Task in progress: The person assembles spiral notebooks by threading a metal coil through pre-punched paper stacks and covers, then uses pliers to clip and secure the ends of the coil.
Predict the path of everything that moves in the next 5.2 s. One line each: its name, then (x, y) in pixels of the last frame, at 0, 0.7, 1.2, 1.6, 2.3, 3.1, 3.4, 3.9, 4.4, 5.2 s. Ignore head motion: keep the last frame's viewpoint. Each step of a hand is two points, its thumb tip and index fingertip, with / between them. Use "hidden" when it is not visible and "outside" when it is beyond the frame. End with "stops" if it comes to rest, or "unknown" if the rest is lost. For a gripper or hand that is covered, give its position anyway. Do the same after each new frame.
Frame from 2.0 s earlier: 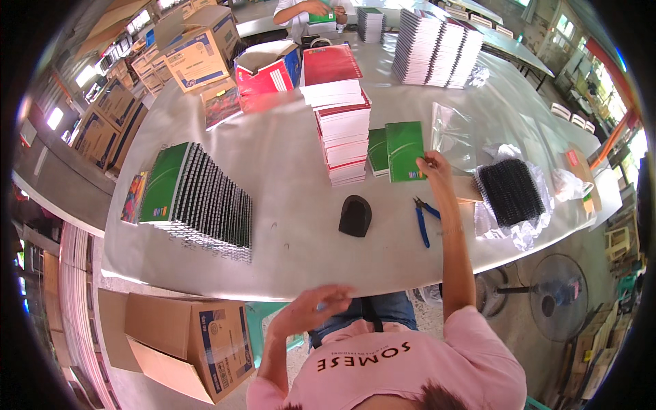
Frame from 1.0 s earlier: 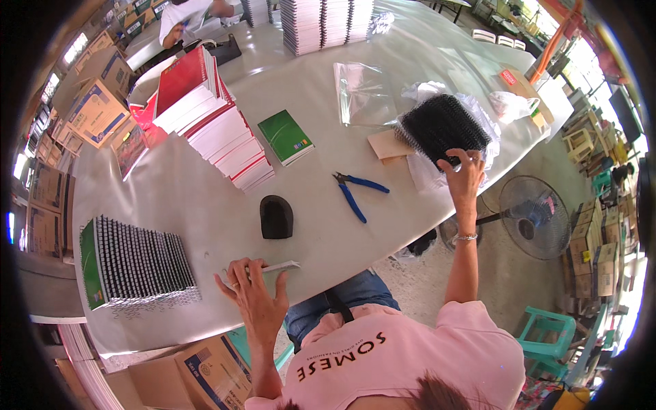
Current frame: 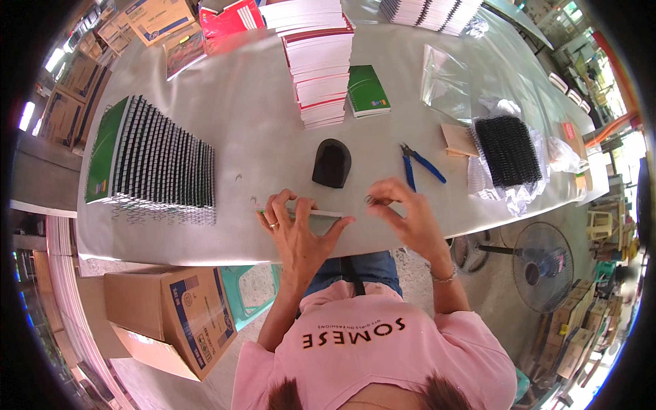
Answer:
green notebook: (305, 213) (304, 213) (305, 208) (304, 205) (301, 207) (301, 207) (301, 209) (295, 207) stops
black spiral coil: (377, 201) (375, 209) (375, 203) (374, 198) (369, 200) (372, 203) (363, 211) (361, 214) (342, 227) (362, 229)
black rounded rubber pad: (331, 164) (331, 164) (331, 164) (331, 164) (331, 164) (331, 164) (331, 164) (333, 168) (336, 199) (348, 215)
left hand: (345, 218)/(312, 209) (337, 215)/(310, 203) (326, 212)/(302, 193) (316, 208)/(285, 193) (312, 210)/(284, 200) (314, 210)/(285, 199) (315, 211)/(284, 196) (311, 215)/(267, 187) (314, 219)/(261, 180) (320, 221)/(261, 174)
right hand: (374, 206)/(375, 194) (353, 214)/(350, 206) (350, 209)/(351, 199) (345, 205)/(345, 194) (340, 208)/(336, 189) (338, 208)/(334, 193) (338, 211)/(336, 196) (340, 189)/(334, 166) (347, 221)/(336, 207) (353, 215)/(346, 209)

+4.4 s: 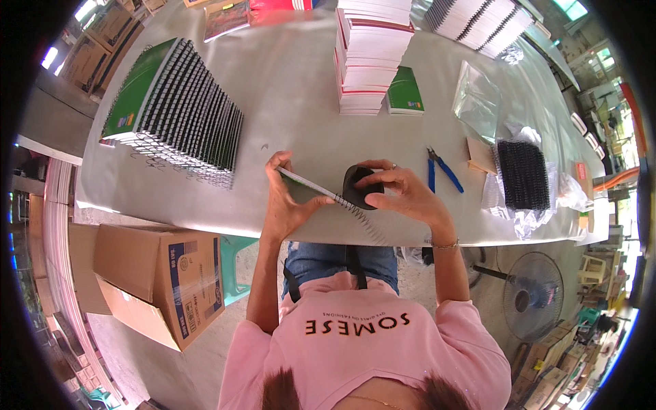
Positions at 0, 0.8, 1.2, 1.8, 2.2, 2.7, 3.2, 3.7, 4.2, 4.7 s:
green notebook: (311, 188) (314, 188) (317, 188) (316, 190) (322, 190) (324, 190) (329, 191) (332, 194) stops
black spiral coil: (360, 216) (379, 222) (382, 222) (378, 227) (382, 220) (381, 218) (377, 197) (389, 199) stops
black rounded rubber pad: (362, 187) (371, 204) (368, 178) (366, 209) (361, 183) (367, 188) (389, 166) stops
left hand: (333, 203)/(288, 154) (338, 207)/(290, 148) (339, 205)/(295, 151) (339, 206)/(303, 172) (340, 204)/(305, 171) (341, 204)/(306, 170) (348, 198)/(307, 176) stops
right hand: (368, 210)/(359, 195) (376, 205)/(369, 199) (365, 193)/(372, 182) (381, 230)/(370, 214) (359, 200)/(366, 185) (368, 205)/(369, 191) (366, 198)/(365, 189) (362, 198)/(366, 192) (361, 199)/(365, 195) (356, 201)/(359, 192)

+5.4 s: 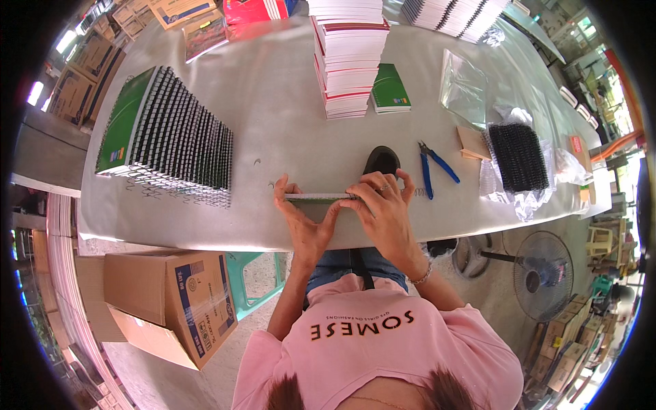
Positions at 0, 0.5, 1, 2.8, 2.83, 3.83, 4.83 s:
black spiral coil: (387, 195) (386, 194) (379, 215) (370, 220) (368, 219) (351, 199) (378, 187)
black rounded rubber pad: (381, 164) (381, 164) (375, 172) (357, 193) (358, 191) (391, 164) (390, 165)
left hand: (342, 202)/(284, 178) (343, 203)/(284, 176) (337, 209)/(282, 161) (333, 211)/(290, 165) (334, 210)/(290, 165) (337, 205)/(304, 191) (327, 209)/(322, 199)
right hand: (347, 203)/(350, 193) (342, 201)/(351, 194) (372, 195)/(376, 169) (348, 211)/(348, 197) (351, 208)/(350, 194) (370, 188)/(375, 169) (340, 204)/(342, 194)

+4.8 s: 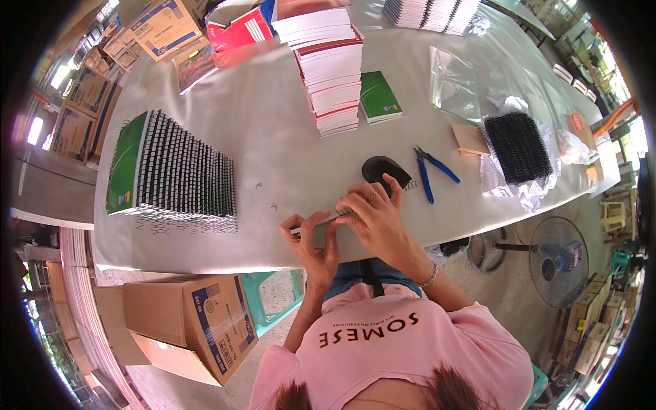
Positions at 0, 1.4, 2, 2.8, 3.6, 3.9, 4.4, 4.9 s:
green notebook: (326, 220) (332, 222) (333, 227) (324, 232) (345, 212) (343, 211) stops
black spiral coil: (375, 199) (376, 209) (368, 217) (360, 224) (344, 208) (341, 206) (337, 205) (334, 204)
blue-handled pliers: (429, 168) (429, 168) (429, 168) (429, 168) (430, 166) (436, 168) (335, 245) (328, 252)
left hand: (330, 225)/(324, 216) (336, 224)/(313, 222) (339, 233)/(320, 229) (344, 240)/(324, 229) (326, 224)/(314, 215) (325, 221)/(316, 214) (316, 228)/(316, 215) (316, 230)/(314, 215)
right hand: (341, 219)/(341, 210) (351, 239)/(348, 210) (357, 250)/(350, 225) (354, 260)/(341, 228) (413, 187)/(424, 155) (431, 181)/(443, 156) (339, 262)/(334, 227) (334, 267)/(329, 234)

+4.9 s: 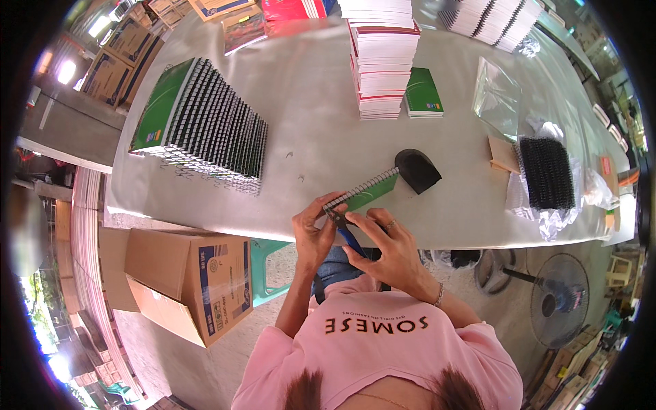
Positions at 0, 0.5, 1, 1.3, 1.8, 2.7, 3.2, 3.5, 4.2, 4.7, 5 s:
green notebook: (366, 193) (365, 190) (290, 143) (134, 96) (172, 107) (175, 96) (165, 100) stops
green notebook: (423, 91) (423, 91) (423, 91) (423, 91) (423, 91) (423, 91) (417, 91) (439, 94) (373, 182) (367, 190) (372, 189)
black spiral coil: (362, 188) (361, 183) (271, 116) (126, 65) (185, 96) (183, 97) stops
blue-handled pliers: (348, 232) (352, 243) (466, 164) (468, 164) (469, 165) stops
left hand: (339, 209)/(340, 194) (335, 214)/(338, 195) (244, 162)/(237, 137) (84, 81)/(104, 47) (190, 49)/(216, 58) (146, 117)/(164, 102) (185, 212)/(206, 170) (395, 134)/(397, 123) (356, 184)/(363, 173) (389, 205)/(366, 184) (401, 201)/(371, 184)
right hand: (349, 249)/(352, 215) (358, 250)/(349, 227) (455, 171)/(458, 155) (462, 167)/(466, 155) (464, 167)/(467, 156) (462, 129)/(461, 123) (432, 105)/(439, 105) (458, 113)/(456, 112) (553, 193)/(561, 190) (557, 186)/(560, 182) (538, 173)/(533, 161)

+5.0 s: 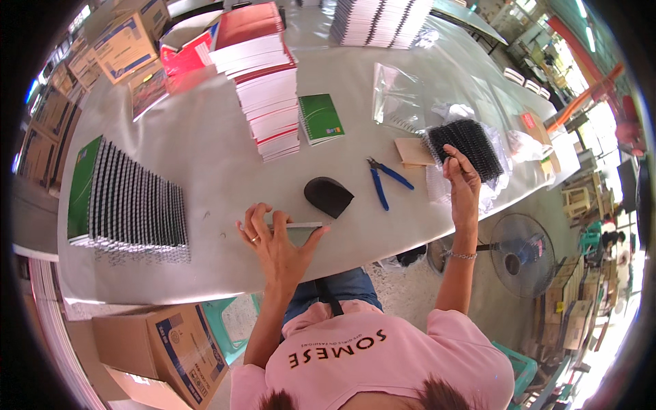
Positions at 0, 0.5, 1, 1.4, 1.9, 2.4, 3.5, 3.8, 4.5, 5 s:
green notebook: (290, 227) (293, 230) (291, 225) (288, 221) (288, 216) (287, 224) (275, 225) (275, 225) (276, 227) (277, 230)
black spiral coil: (443, 156) (355, 201) (362, 212) (350, 216) (357, 205) (351, 230) (334, 225) (329, 228) (338, 233) (339, 239)
left hand: (322, 229)/(288, 222) (325, 226)/(296, 220) (324, 224)/(297, 217) (321, 222)/(293, 210) (301, 216)/(268, 196) (304, 230)/(265, 210) (292, 230)/(254, 215) (293, 230)/(255, 214) (293, 233)/(254, 211) (294, 238)/(256, 217)
right hand: (453, 159)/(446, 149) (351, 209)/(351, 196) (337, 219)/(334, 212) (337, 219)/(335, 213) (333, 209)/(333, 203) (335, 212)/(329, 200) (305, 227)/(300, 212) (305, 227)/(301, 216) (341, 222)/(337, 200) (329, 224)/(328, 197)

